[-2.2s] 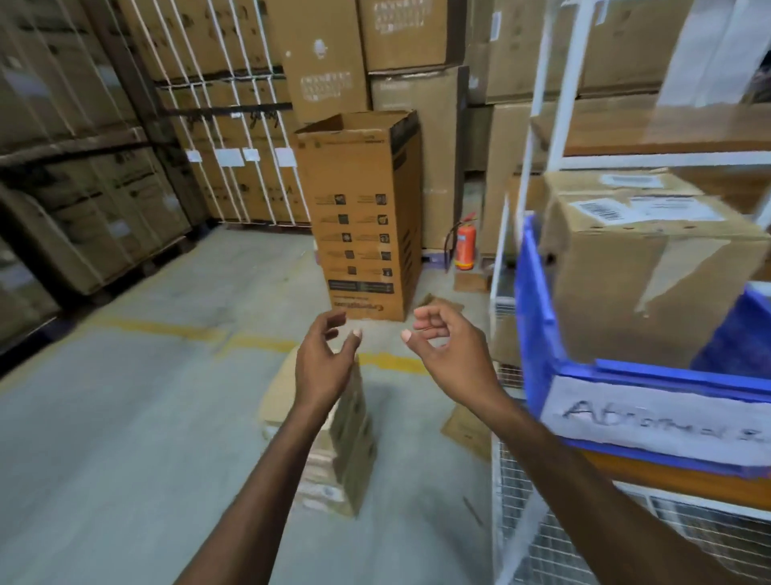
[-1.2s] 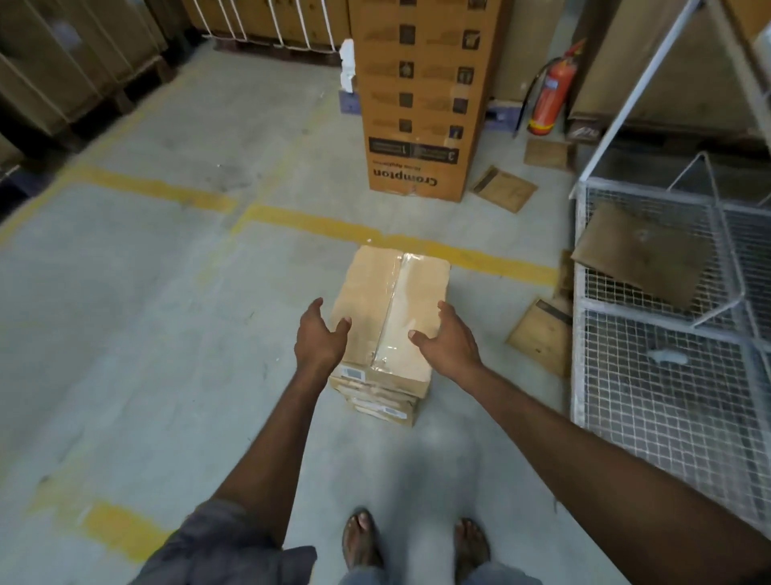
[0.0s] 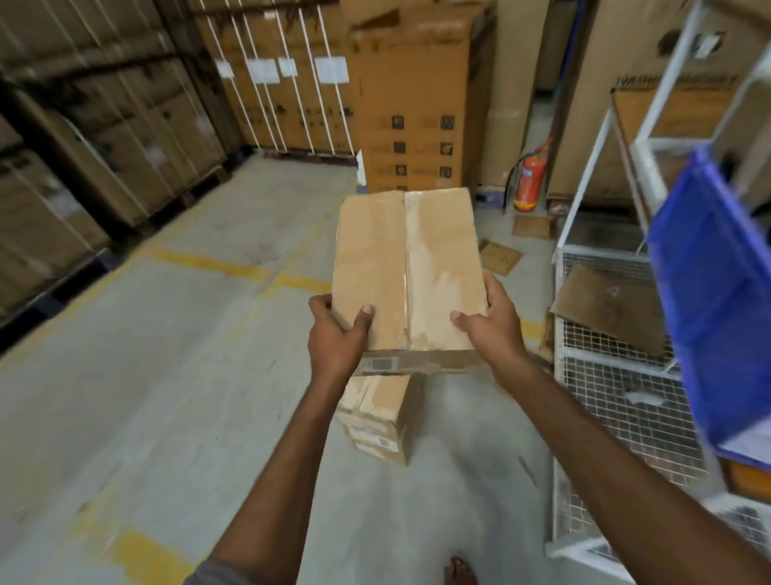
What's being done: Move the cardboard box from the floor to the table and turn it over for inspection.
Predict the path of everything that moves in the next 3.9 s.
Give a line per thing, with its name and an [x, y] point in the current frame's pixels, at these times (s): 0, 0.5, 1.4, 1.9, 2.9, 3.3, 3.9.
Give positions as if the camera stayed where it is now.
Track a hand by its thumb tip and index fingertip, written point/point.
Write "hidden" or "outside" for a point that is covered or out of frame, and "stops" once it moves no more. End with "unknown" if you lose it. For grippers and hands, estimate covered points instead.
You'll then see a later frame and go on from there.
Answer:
taped cardboard box with UN 3481 mark: [410, 280] [599, 320] hidden hidden outside outside outside
left hand: [369, 302]/[337, 299] [544, 427]/[438, 396] unknown
right hand: [450, 316]/[476, 272] outside unknown

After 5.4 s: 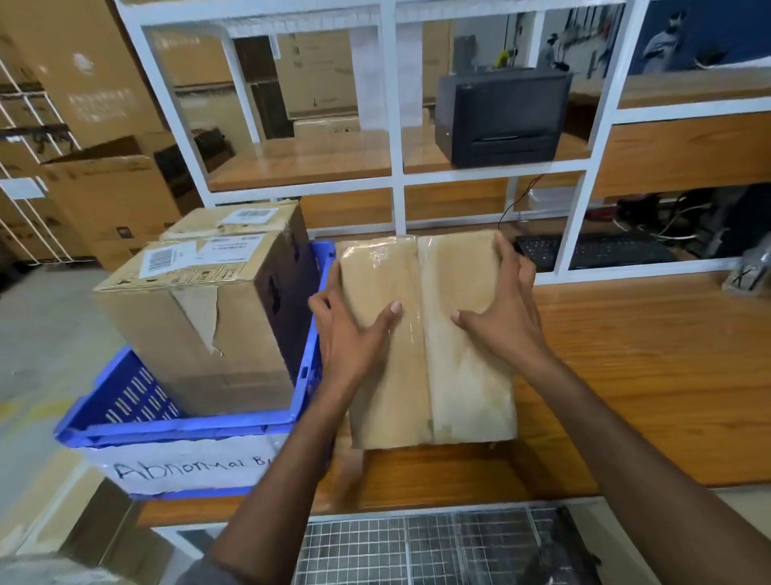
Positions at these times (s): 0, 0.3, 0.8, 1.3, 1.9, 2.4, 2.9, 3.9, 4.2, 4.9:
taped cardboard box with UN 3481 mark: [429, 340] [424, 349] [423, 361] [420, 360] [418, 315] [433, 355] stops
left hand: [399, 305]/[337, 264] [397, 322]/[333, 271] [430, 340]/[405, 301] [401, 285]/[392, 277] [407, 265]/[367, 217] [424, 372]/[393, 327] [433, 405]/[410, 385] [416, 325]/[409, 317] [409, 302]/[404, 307] [389, 291]/[361, 277]
right hand: [452, 313]/[499, 236] [462, 336]/[490, 259] [446, 354]/[447, 305] [447, 289]/[441, 285] [433, 269]/[447, 218] [460, 379]/[492, 317] [445, 415]/[463, 376] [442, 320]/[440, 309] [439, 309]/[439, 312] [428, 297]/[438, 279]

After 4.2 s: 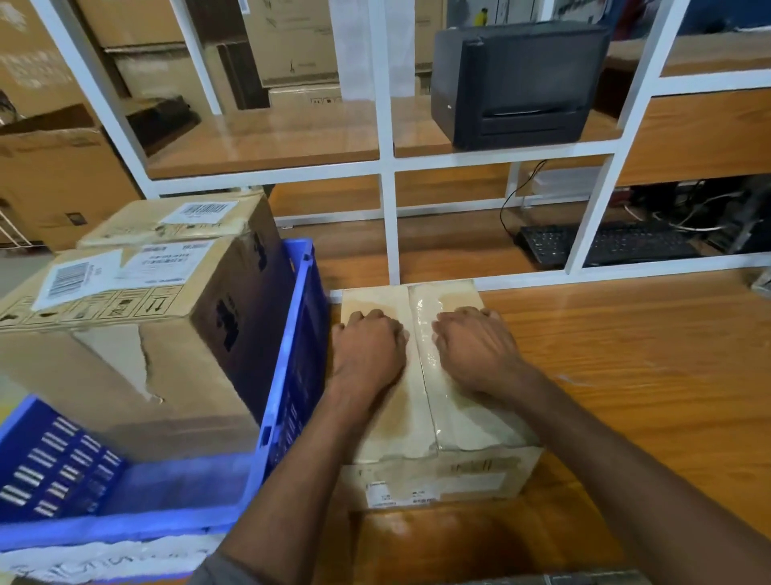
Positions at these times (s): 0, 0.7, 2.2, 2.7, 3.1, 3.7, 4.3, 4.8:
taped cardboard box with UN 3481 mark: [431, 393] [430, 392] [421, 345] [423, 339] [422, 339] [455, 414] [427, 397] [426, 405]
left hand: [403, 325]/[397, 327] [378, 309]/[344, 288] [384, 289]/[380, 265] [405, 265]/[406, 235] [405, 271]/[393, 251] [368, 245]/[375, 263] [406, 276]/[361, 230] [406, 278]/[378, 257]
right hand: [440, 333]/[439, 333] [425, 315]/[437, 290] [434, 320]/[452, 275] [435, 259]/[430, 231] [447, 264]/[459, 242] [532, 318]/[525, 259] [465, 274]/[506, 219] [453, 263]/[472, 243]

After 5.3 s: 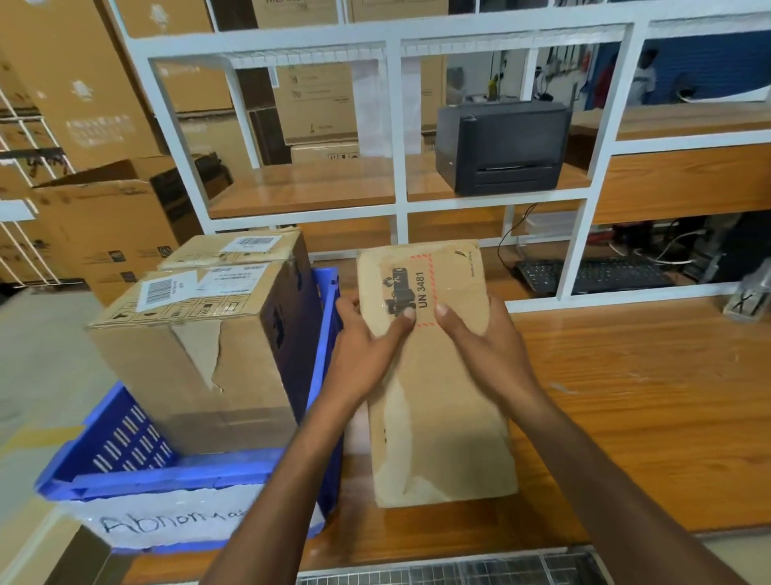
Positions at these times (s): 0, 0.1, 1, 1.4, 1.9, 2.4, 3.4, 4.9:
taped cardboard box with UN 3481 mark: [436, 372] [433, 373] [420, 343] [419, 345] [426, 384] [433, 395] [427, 336] [416, 360]
left hand: [412, 313]/[371, 302] [411, 322]/[373, 310] [419, 363]/[364, 317] [416, 372]/[372, 327] [417, 351]/[380, 304] [416, 326]/[385, 305] [414, 326]/[378, 282] [413, 353]/[375, 310]
right hand: [439, 308]/[461, 294] [438, 321]/[460, 299] [431, 349]/[459, 319] [433, 366]/[463, 328] [452, 355]/[467, 313] [454, 326]/[479, 288] [438, 306]/[470, 253] [425, 321]/[461, 295]

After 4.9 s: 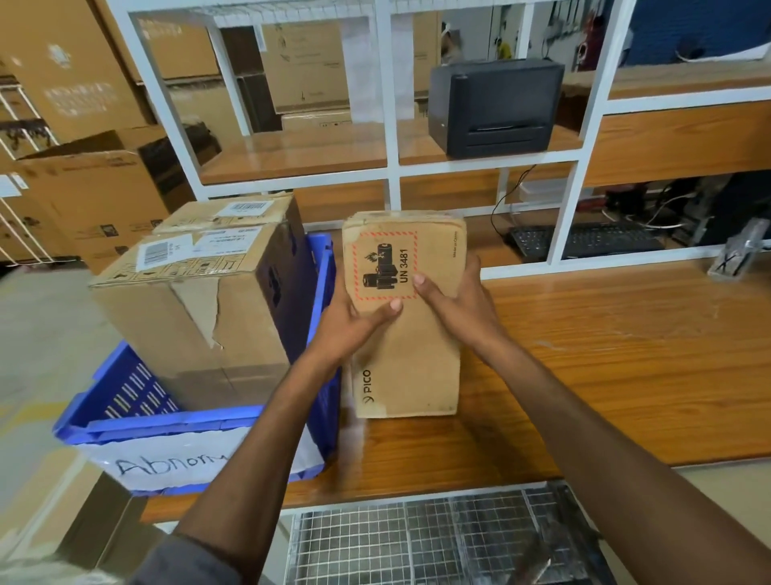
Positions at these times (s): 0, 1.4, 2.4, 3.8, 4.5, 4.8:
taped cardboard box with UN 3481 mark: [406, 314] [416, 331] [429, 328] [424, 344] [415, 355] [403, 319]
left hand: [403, 305]/[366, 268] [410, 361]/[377, 290] [410, 362]/[365, 262] [431, 408]/[419, 325] [398, 402]/[365, 351] [386, 349]/[362, 310]
right hand: [414, 275]/[450, 252] [429, 320]/[454, 279] [439, 347]/[480, 246] [437, 410]/[538, 348] [442, 403]/[472, 332] [432, 357]/[456, 304]

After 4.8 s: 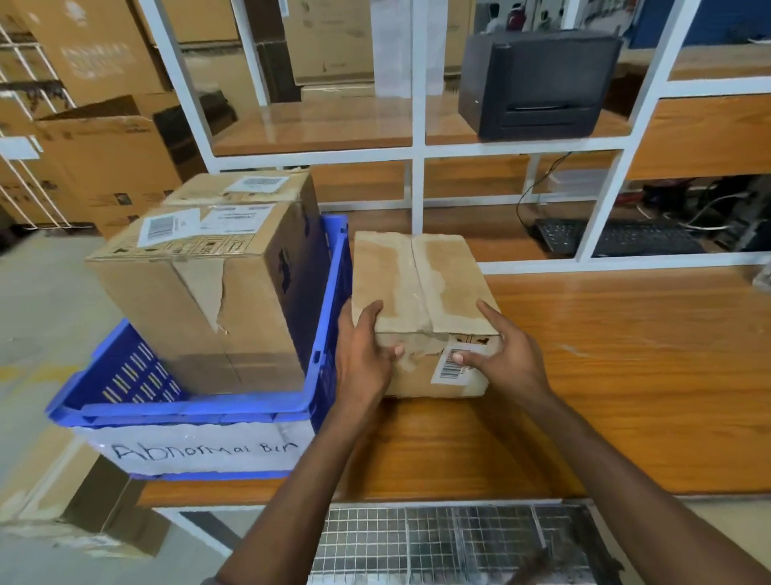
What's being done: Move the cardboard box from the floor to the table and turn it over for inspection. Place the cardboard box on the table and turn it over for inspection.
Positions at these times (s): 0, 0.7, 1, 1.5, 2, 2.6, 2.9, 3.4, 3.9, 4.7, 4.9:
taped cardboard box with UN 3481 mark: [422, 314] [409, 289] [409, 290] [400, 299] [400, 299] hidden hidden hidden hidden hidden hidden
taped cardboard box with white label: [54, 485] [54, 485] [54, 485] [54, 485] [54, 485] [54, 485] [54, 485] [54, 485] [33, 478] outside outside
left hand: [401, 345]/[378, 301] [367, 327]/[367, 285] [370, 326]/[370, 288] [345, 335]/[349, 314] [84, 396]/[92, 384] outside outside outside outside outside outside
right hand: [450, 357]/[479, 300] [443, 329]/[453, 282] [443, 328]/[452, 281] [399, 335]/[404, 305] [160, 414]/[161, 384] outside outside outside [14, 531]/[61, 485] outside/[4, 451] outside

